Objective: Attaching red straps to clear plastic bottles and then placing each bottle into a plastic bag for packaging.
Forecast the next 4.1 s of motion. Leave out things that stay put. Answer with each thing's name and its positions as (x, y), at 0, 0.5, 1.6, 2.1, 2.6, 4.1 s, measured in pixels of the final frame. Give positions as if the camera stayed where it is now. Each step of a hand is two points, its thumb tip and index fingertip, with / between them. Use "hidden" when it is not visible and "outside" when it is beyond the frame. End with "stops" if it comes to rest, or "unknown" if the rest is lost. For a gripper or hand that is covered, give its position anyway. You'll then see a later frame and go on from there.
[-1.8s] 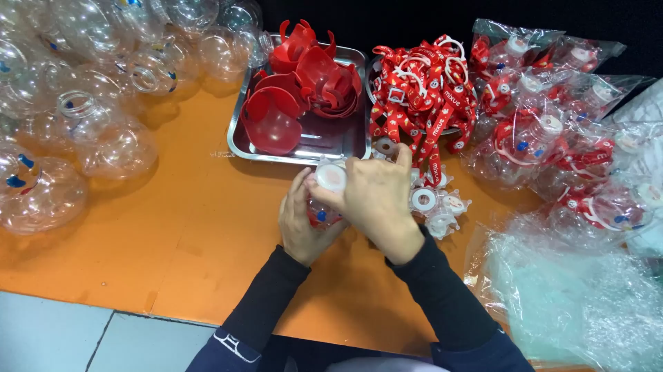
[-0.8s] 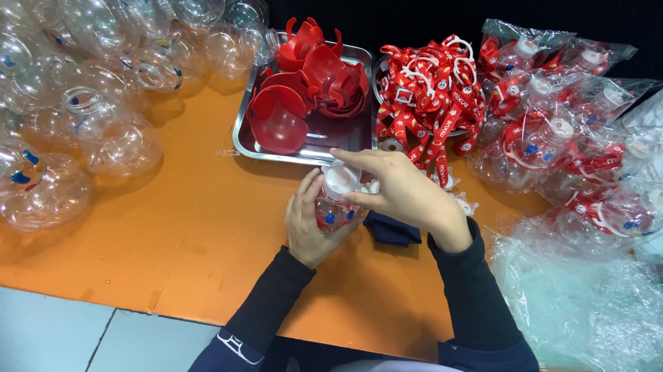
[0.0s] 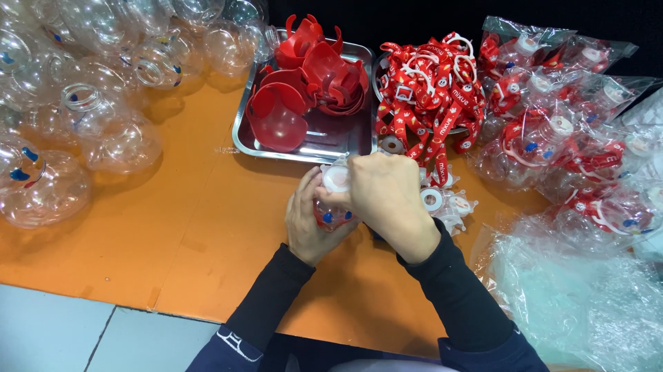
bunch of clear and white caps: (440, 199) (440, 199) (440, 199) (440, 199) (420, 189) (419, 184)
left hand: (360, 214)/(320, 176) (359, 214)/(319, 175) (356, 211)/(315, 174) (359, 214)/(318, 170) (357, 218)/(309, 167) (359, 219)/(321, 169)
right hand: (317, 197)/(359, 176) (316, 199)/(355, 140) (319, 201)/(323, 157) (322, 201)/(327, 138) (392, 201)/(402, 172) (475, 100)/(474, 96)

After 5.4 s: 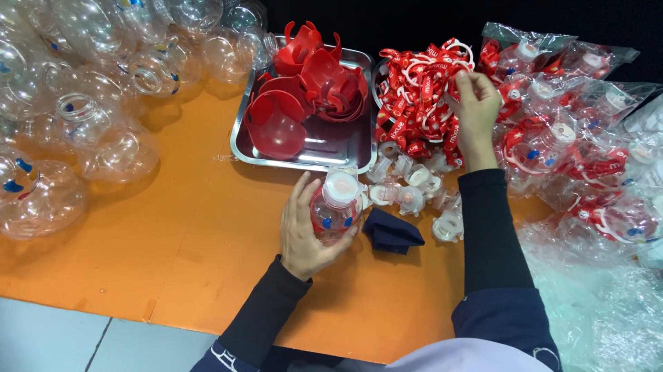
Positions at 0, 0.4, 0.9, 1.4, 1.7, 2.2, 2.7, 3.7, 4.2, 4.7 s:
red printed strap with white ring: (456, 88) (469, 25) (445, 87) (387, 102) (368, 86) (387, 88) (295, 74) (253, 122) (263, 138) (269, 142)
bunch of clear and white caps: (416, 190) (416, 190) (416, 190) (416, 190) (416, 190) (416, 190) (416, 190) (423, 184) (429, 190) (421, 177)
left hand: (356, 228)/(318, 182) (355, 228)/(317, 182) (356, 212)/(317, 151) (372, 120)/(384, 117) (360, 65)/(371, 70) (373, 91)/(397, 44) (264, 53)/(284, 42) (231, 112)/(245, 101) (240, 128)/(253, 121) (246, 135)/(259, 129)
right hand: (461, 74)/(455, 80) (510, 18)/(506, 17) (492, 80)/(474, 66) (413, 115)/(433, 76) (388, 140)/(382, 133) (457, 91)/(438, 95) (405, 146)/(403, 120) (393, 178)/(397, 174) (431, 236)/(460, 195) (419, 203)/(449, 168)

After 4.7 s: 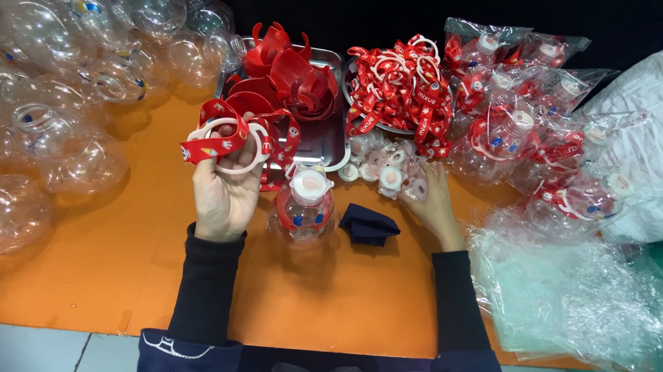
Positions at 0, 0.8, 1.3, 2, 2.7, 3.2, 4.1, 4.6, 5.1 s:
red printed strap with white ring: (236, 143) (292, 119) (333, 127) (327, 123) (317, 144) (309, 184) (304, 191) (302, 201) (300, 203)
left hand: (212, 136)/(225, 129) (304, 122)/(298, 113) (259, 111)/(257, 118) (313, 127)/(312, 127) (249, 128)/(232, 145) (310, 211)/(307, 147) (297, 193)/(296, 177) (310, 207)/(299, 190) (307, 224)/(285, 183)
right hand: (393, 195)/(420, 159) (315, 126)/(310, 115) (376, 116)/(369, 119) (351, 117)/(345, 104) (360, 123)/(363, 145) (343, 159)/(348, 181) (331, 185)/(331, 176) (321, 198)/(324, 186) (322, 214)/(325, 209)

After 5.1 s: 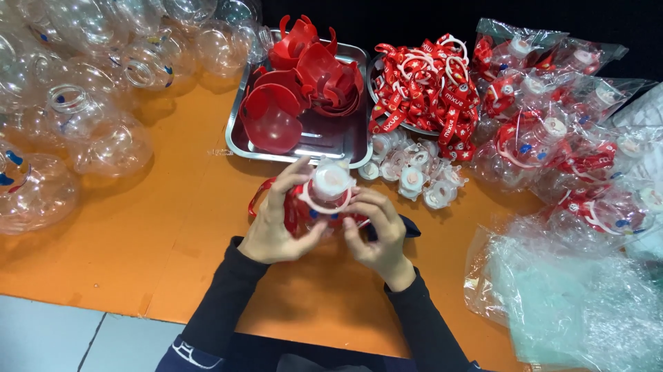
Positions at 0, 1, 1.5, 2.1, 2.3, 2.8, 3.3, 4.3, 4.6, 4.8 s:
white crown-shaped bottle cap: (331, 180) (331, 180) (331, 180) (331, 180) (331, 180) (331, 180) (331, 180) (331, 180) (331, 180) (339, 194)
left hand: (329, 223)/(310, 181) (316, 166)/(303, 185) (314, 181)/(301, 192) (311, 172)/(302, 187) (306, 169)/(298, 187) (307, 172)/(295, 190) (304, 176)/(296, 195) (305, 180)/(296, 198) (308, 184)/(298, 182) (306, 194)/(329, 174)
right hand: (345, 215)/(347, 209) (355, 185)/(350, 197) (361, 175)/(356, 184) (359, 186)/(360, 192) (356, 180)/(364, 196) (361, 181)/(343, 167) (357, 174)/(347, 184) (355, 179)/(353, 187) (349, 178)/(348, 190) (345, 178)/(346, 189)

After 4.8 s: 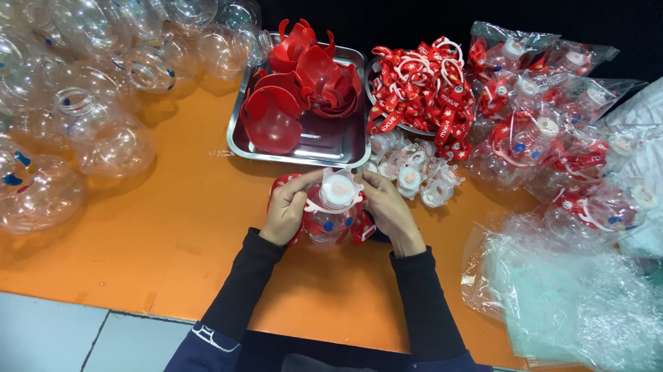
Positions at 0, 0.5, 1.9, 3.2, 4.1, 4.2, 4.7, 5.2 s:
red printed strap with white ring: (329, 209) (328, 212) (321, 212) (308, 215) (303, 218) stops
left hand: (306, 192)/(329, 173) (342, 247)/(330, 181) (326, 249)/(324, 179) (311, 223)/(323, 173) (314, 230)/(326, 177) stops
right hand: (345, 176)/(345, 187) (362, 189)/(347, 183) (345, 230)/(354, 218) (335, 230)/(351, 223) (338, 230)/(351, 224) (338, 232)/(353, 224) (318, 250)/(346, 177) (315, 242)/(344, 180)

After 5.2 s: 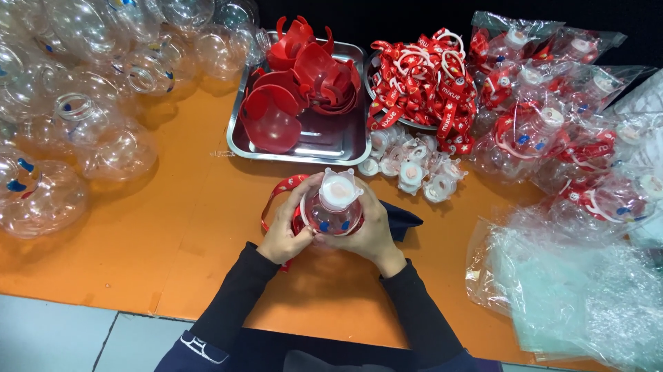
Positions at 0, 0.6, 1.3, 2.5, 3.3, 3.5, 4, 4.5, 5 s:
clear snowman bottle with red cape: (333, 218) (333, 218) (333, 216) (319, 176) (332, 215) (335, 218) (332, 218) (327, 219) (328, 212)
white crown-shaped bottle cap: (339, 190) (339, 190) (341, 188) (295, 121) (330, 179) (341, 192) (340, 191) (333, 191) (333, 182)
red printed strap with white ring: (301, 217) (301, 216) (304, 216) (327, 185) (314, 218) (311, 216) (342, 233) (345, 235) (352, 225)
dark navy cloth: (401, 220) (401, 220) (401, 220) (381, 217) (383, 191) (390, 192) stops
left hand: (316, 233)/(322, 177) (329, 232)/(318, 175) (325, 240)/(310, 174) (323, 194)/(298, 132) (341, 236)/(327, 175) (347, 244)/(332, 174) (344, 248)/(329, 175) (339, 246)/(328, 177) (340, 231)/(326, 171)
right hand: (315, 241)/(343, 178) (317, 239)/(342, 179) (316, 241)/(342, 180) (374, 241)/(375, 199) (397, 205)/(382, 190) (362, 216)/(348, 197) (362, 210)/(357, 211) (353, 214)/(358, 229) (372, 208)/(384, 220)

